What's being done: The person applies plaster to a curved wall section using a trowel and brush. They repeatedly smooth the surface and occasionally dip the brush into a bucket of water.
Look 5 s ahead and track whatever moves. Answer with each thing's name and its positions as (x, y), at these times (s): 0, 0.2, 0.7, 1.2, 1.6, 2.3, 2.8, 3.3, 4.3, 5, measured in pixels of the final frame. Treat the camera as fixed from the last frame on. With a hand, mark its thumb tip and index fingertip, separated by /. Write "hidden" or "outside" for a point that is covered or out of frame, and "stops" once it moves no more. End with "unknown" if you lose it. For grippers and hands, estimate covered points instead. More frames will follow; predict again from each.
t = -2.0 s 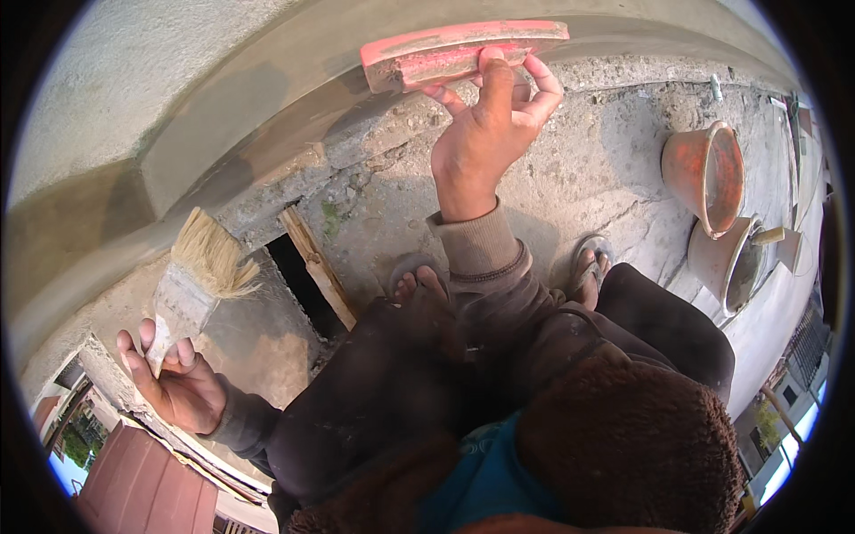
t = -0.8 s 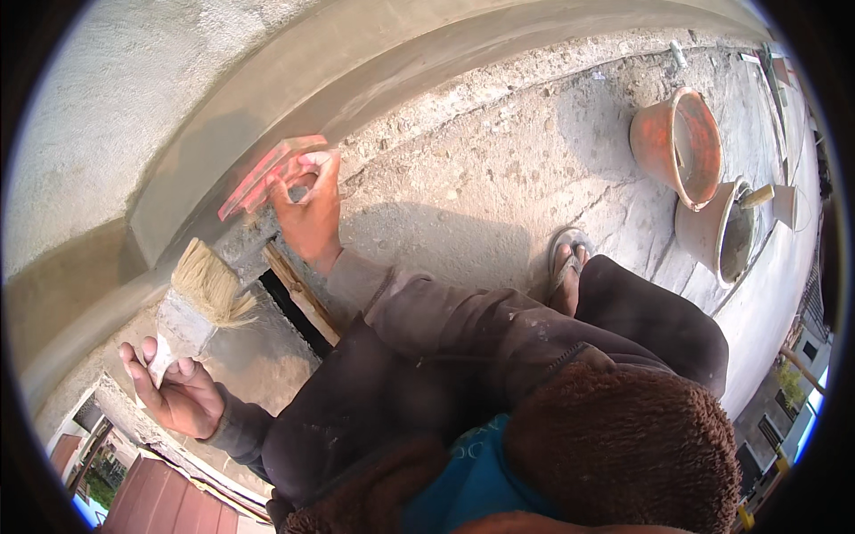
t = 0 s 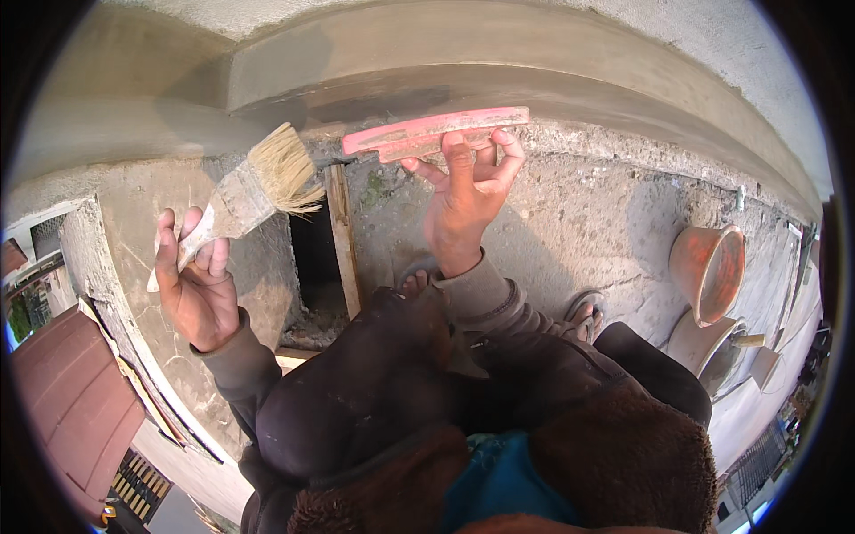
red plastering float: (434, 133) (413, 79) (395, 85) (403, 125) (353, 122) (300, 108) (318, 178) (301, 99) (570, 143) (267, 116)
wide paintbrush with pale bristles: (240, 200) (215, 240) (193, 242) (225, 260) (218, 292) (220, 292) (251, 242) (234, 258) (239, 234) (256, 291)
left hand: (162, 245)/(169, 210) (141, 294)/(143, 252) (136, 288)/(129, 258) (170, 292)/(164, 266) (170, 313)/(164, 290) (176, 324)/(164, 297) (202, 279)/(207, 258) (191, 296)/(188, 272) (189, 278)/(189, 254) (187, 307)/(178, 279)
right hand: (455, 138)/(493, 126) (427, 88)/(466, 95) (412, 92)/(454, 99) (404, 152)/(380, 141) (341, 151)/(325, 142) (293, 136)/(276, 129) (323, 169)/(336, 138) (320, 106)/(324, 103) (586, 145)/(592, 144) (266, 142)/(241, 140)

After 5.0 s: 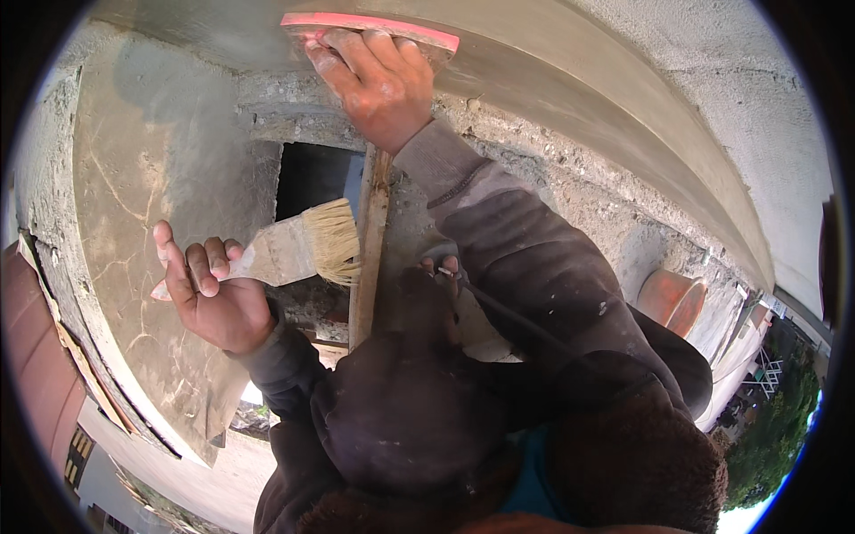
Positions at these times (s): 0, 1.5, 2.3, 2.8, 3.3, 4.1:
red plastering float: (370, 35) (594, 86) (617, 69) (448, 41) (441, 35) (461, 29)
wide paintbrush with pale bristles: (278, 254) (408, 214) (400, 221) (400, 224) (400, 227) (393, 235)
left hand: (171, 263)/(163, 219) (295, 171)/(287, 138) (296, 177)/(288, 143) unknown
right hand: (348, 65)/(322, 49) (611, 105)/(578, 85) (631, 71)/(598, 40) (454, 22)/(419, 6) outside (462, 7)/outside

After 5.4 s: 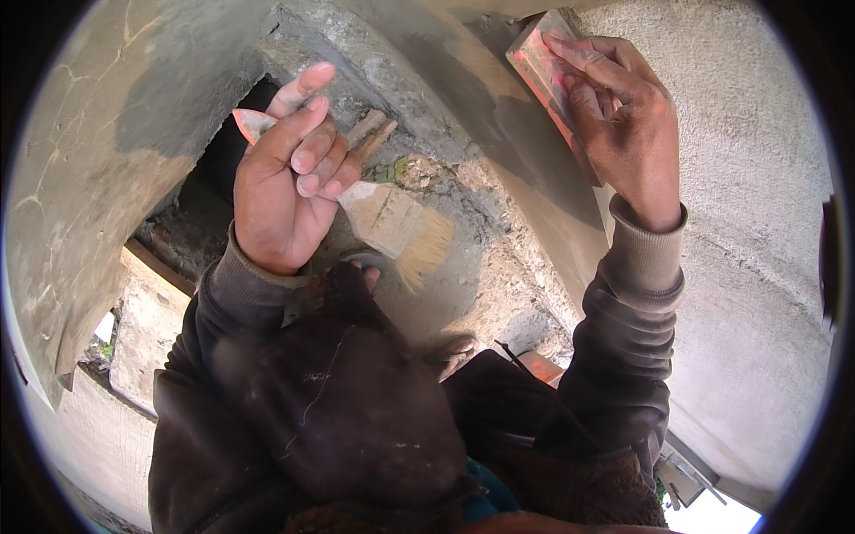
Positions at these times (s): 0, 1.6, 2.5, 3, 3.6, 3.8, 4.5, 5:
red plastering float: (561, 91) (590, 308) (506, 131) (568, 246) (561, 251) (569, 231) (569, 340) (584, 422)
wide paintbrush with pale bristles: (381, 216) (409, 200) (323, 187) (332, 174) (347, 171) (353, 171) (377, 185) (605, 320)
left hand: (307, 103)/(329, 67) (354, 83)/(387, 48) (231, 95)/(251, 54) (258, 81)/(274, 42) (294, 74)/(323, 40) (304, 70)/(338, 35) (347, 81)/(375, 62) (669, 328)/(653, 293)
right hand: (576, 79)/(558, 47) (590, 327)/(600, 310) (462, 135)/(467, 120) (530, 234)/(535, 216) (532, 262)/(540, 245) (539, 242)/(545, 226) (561, 347)/(566, 333) (595, 424)/(597, 411)

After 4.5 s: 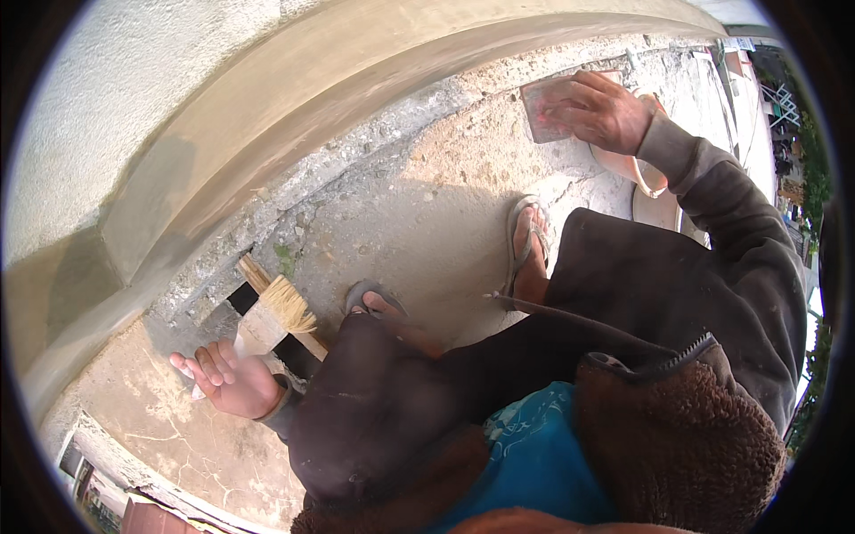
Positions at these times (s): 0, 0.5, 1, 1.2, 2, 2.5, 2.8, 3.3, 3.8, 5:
red plastering float: (568, 105) (710, 139) (646, 88) (633, 33) (427, 48) (656, 27) (515, 87) (336, 121) (272, 214) (656, 216)
wide paintbrush with pale bristles: (262, 326) (344, 249) (598, 190) (539, 212) (500, 240) (443, 267) (341, 303) (253, 334) (243, 401) (320, 281)
left hand: (191, 360)/(178, 353) (224, 316)/(264, 186) (641, 305)/(644, 247) (566, 320)/(599, 255) (537, 341)/(568, 266) (490, 355)/(512, 277) (359, 382)/(355, 251) (160, 449)/(158, 311) (189, 502)/(148, 390) (311, 223)/(315, 231)
right hand: (575, 118)/(552, 107) (722, 130)/(709, 110) (653, 93)/(634, 55) (639, 34)/(624, 15) (437, 30)/(416, 34) (662, 21)/(650, 7) (562, 57)/(574, 45) (360, 111)/(390, 102) (290, 206)/(308, 177) (656, 214)/(654, 217)

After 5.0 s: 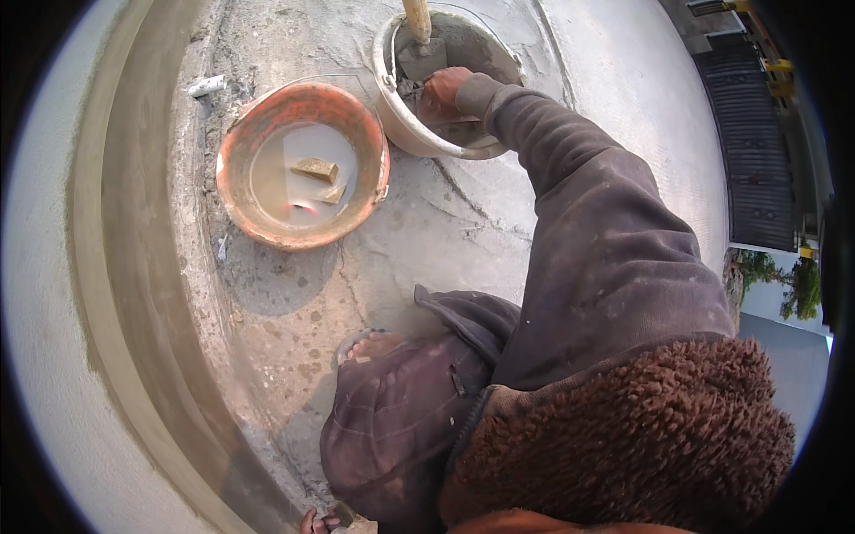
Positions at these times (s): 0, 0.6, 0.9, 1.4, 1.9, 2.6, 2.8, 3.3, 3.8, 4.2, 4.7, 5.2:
red plastering float: (436, 107) (462, 102) (460, 43) (298, 531) (276, 524) (279, 520) (283, 516) (279, 517) (343, 533) (273, 525) (278, 524) outside
wide paintbrush with pale bristles: (347, 522) (368, 523) outside outside outside outside outside outside outside outside outside outside
left hand: (316, 519)/(321, 511) (381, 533)/(351, 520) (375, 531)/(353, 522) outside outside outside outside outside outside outside outside outside
right hand: (432, 109)/(437, 108) (463, 96)/(460, 91) (462, 14)/(422, 9) (310, 520)/(280, 533) (287, 518)/(274, 528) (291, 516)/(275, 525) (290, 512)/(275, 522) (275, 515)/(259, 500) (340, 531)/(320, 524) (274, 526)/(258, 505) (279, 527)/(270, 510) outside

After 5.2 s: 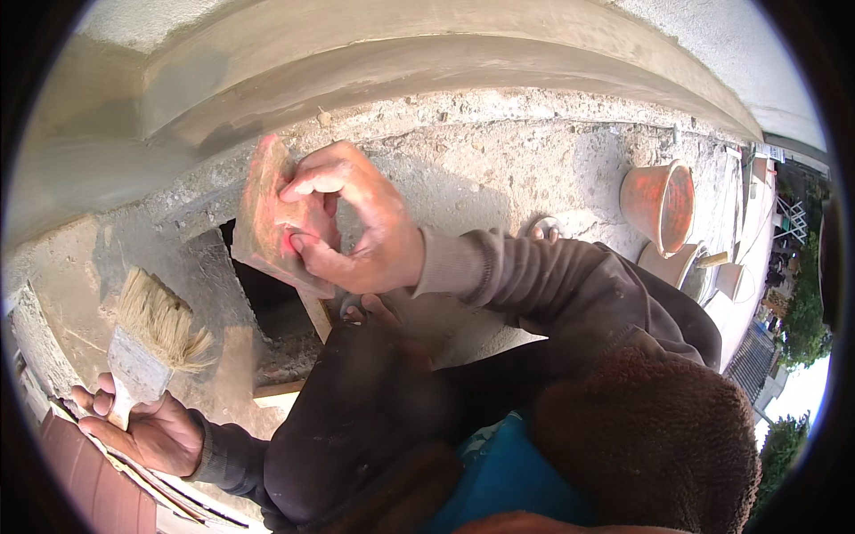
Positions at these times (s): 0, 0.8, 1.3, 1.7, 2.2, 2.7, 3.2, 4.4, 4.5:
red plastering float: (278, 220) (538, 22) (407, 40) (467, 11) (296, 54) (657, 80) (342, 94) (265, 121) (256, 131)
wide paintbrush with pale bristles: (142, 358) (208, 318) (222, 321) (235, 315) (250, 319) (227, 310) (188, 338) (181, 355) (177, 367)
left hand: (90, 432)/(74, 383) (126, 390)/(122, 337) (134, 392)/(127, 337) (134, 381)/(132, 324) (136, 384)/(131, 326) (128, 369)/(127, 318) (101, 370)/(100, 331) (106, 390)/(102, 350) (106, 395)/(101, 357)
right hand: (298, 229)/(289, 174) (549, 26)/(522, 7) (447, 33)/(395, 27) (478, 1)/outside (313, 23)/(279, 27) (651, 71)/(635, 49) (384, 91)/(413, 97) (285, 118)/(311, 120) (278, 122)/(309, 125)

